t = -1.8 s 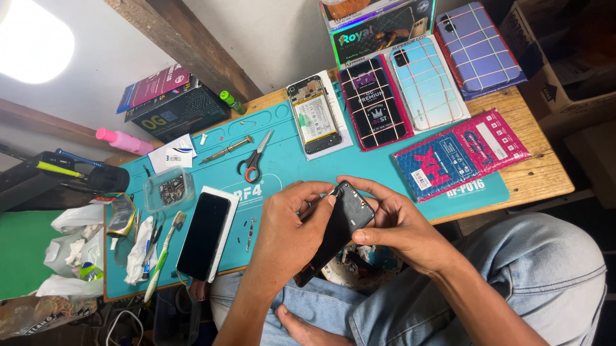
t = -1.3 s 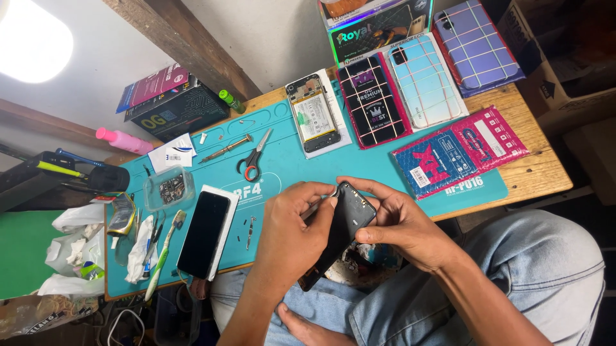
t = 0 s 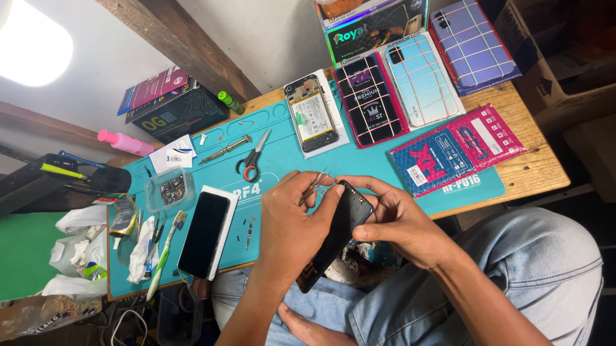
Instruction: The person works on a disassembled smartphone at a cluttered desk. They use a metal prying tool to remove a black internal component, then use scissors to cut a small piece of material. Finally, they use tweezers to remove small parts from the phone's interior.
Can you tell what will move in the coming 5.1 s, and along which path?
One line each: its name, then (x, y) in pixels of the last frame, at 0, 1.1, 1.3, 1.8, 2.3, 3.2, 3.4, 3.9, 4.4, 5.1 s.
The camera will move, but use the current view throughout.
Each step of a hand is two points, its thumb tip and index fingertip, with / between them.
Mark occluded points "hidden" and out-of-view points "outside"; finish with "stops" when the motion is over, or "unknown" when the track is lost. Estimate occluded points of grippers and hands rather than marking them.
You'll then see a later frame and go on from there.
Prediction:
black phone frame with orange flex cable: (336, 234) (339, 233) (342, 230) (349, 223) (354, 217) (365, 211) (370, 207) (375, 199) stops
metal tweezers: (310, 190) (282, 205) (278, 204) (256, 216) (237, 225) (248, 260) (274, 272) (310, 279) (312, 282) (306, 278)
left hand: (336, 186)/(331, 189) (298, 198)/(306, 209) (293, 199)/(298, 212) (271, 207)/(279, 219) (253, 220)/(261, 230) (267, 250)/(278, 252) (297, 264)/(295, 267) (338, 282)/(334, 279) (339, 283)/(337, 280) (340, 277)/(331, 284)
right hand: (351, 232)/(338, 180) (363, 217)/(342, 175) (367, 212)/(345, 173) (375, 206)/(352, 163) (381, 200)/(358, 160) (392, 184)/(362, 153) (400, 182)/(368, 151) (410, 175)/(375, 145) (415, 173)/(379, 141) (414, 171)/(380, 144)

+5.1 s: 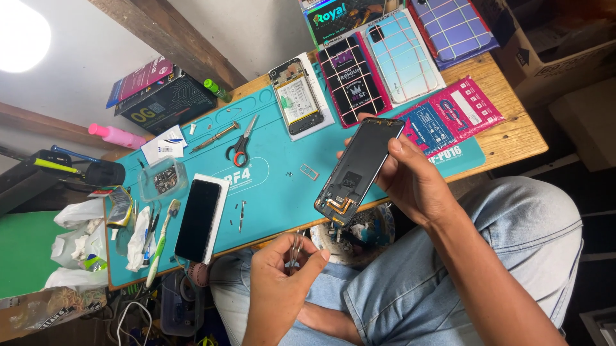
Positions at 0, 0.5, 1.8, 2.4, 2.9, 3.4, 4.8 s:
black phone frame with orange flex cable: (359, 170) (359, 170) (353, 174) (303, 180) (307, 188) (326, 190) (270, 224)
metal tweezers: (295, 253) (281, 225) (227, 131) (217, 139) stops
left hand: (327, 251)/(319, 258) (281, 230)/(293, 213) (211, 137)/(218, 119) (285, 185)/(282, 173) (296, 179)/(297, 171) (319, 180)/(316, 168) (125, 229)/(119, 221)
right hand: (390, 142)/(360, 121) (390, 143)/(359, 119) (377, 149)/(355, 131) (315, 212)/(341, 160) (404, 155)/(414, 122) (347, 162)/(359, 126) (258, 201)/(263, 179)

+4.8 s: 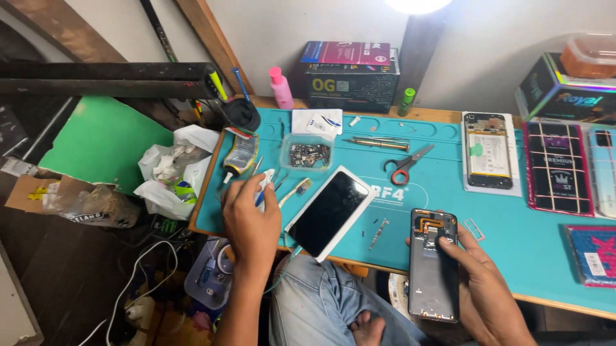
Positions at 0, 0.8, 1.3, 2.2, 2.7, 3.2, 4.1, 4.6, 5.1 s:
black phone frame with orange flex cable: (434, 265) (406, 275) (445, 299) (488, 281) (519, 274) (542, 282) (546, 288) (543, 288) (536, 282)
white tissue: (262, 185) (362, 263) (424, 301) (450, 280) (517, 263) (524, 253) (506, 264) (518, 245) (530, 254)
left hand: (269, 187)/(267, 175) (366, 230)/(366, 232) (447, 284)/(450, 281) (480, 265)/(479, 262) (531, 246)/(532, 240) (533, 239)/(538, 230) (517, 240)/(518, 235) (518, 245)/(519, 243) (544, 239)/(544, 241)
right hand: (442, 238)/(439, 215) (423, 252)/(408, 237) (446, 274)/(439, 276) (506, 262)/(497, 216) (533, 259)/(524, 219) (551, 258)/(538, 222) (553, 259)/(540, 225) (551, 262)/(540, 220) (544, 259)/(532, 225)

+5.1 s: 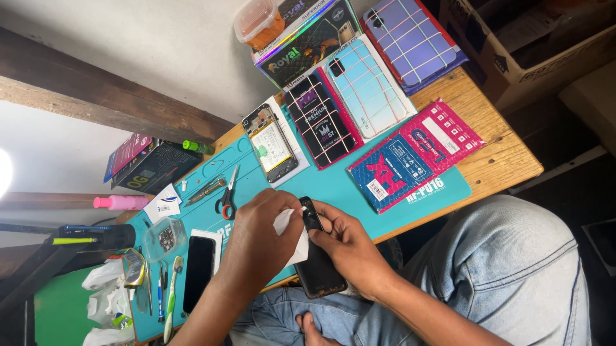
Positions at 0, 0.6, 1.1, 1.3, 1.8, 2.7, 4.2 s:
black phone frame with orange flex cable: (312, 252) (313, 256) (315, 254) (313, 251) (314, 252) (305, 258) (295, 251)
white tissue: (292, 234) (296, 229) (299, 222) (290, 219) (290, 215) (120, 285) (124, 284)
left hand: (294, 214)/(300, 213) (303, 216)/(302, 217) (307, 214)/(305, 210) (299, 209)/(299, 206) (301, 207)/(303, 205) (148, 260)/(146, 252) (249, 227)/(269, 217)
right hand: (306, 229)/(291, 203) (306, 228)/(290, 203) (304, 226)/(291, 199) (305, 223)/(290, 200) (305, 225)/(290, 197) (300, 241)/(301, 211) (292, 235)/(295, 192)

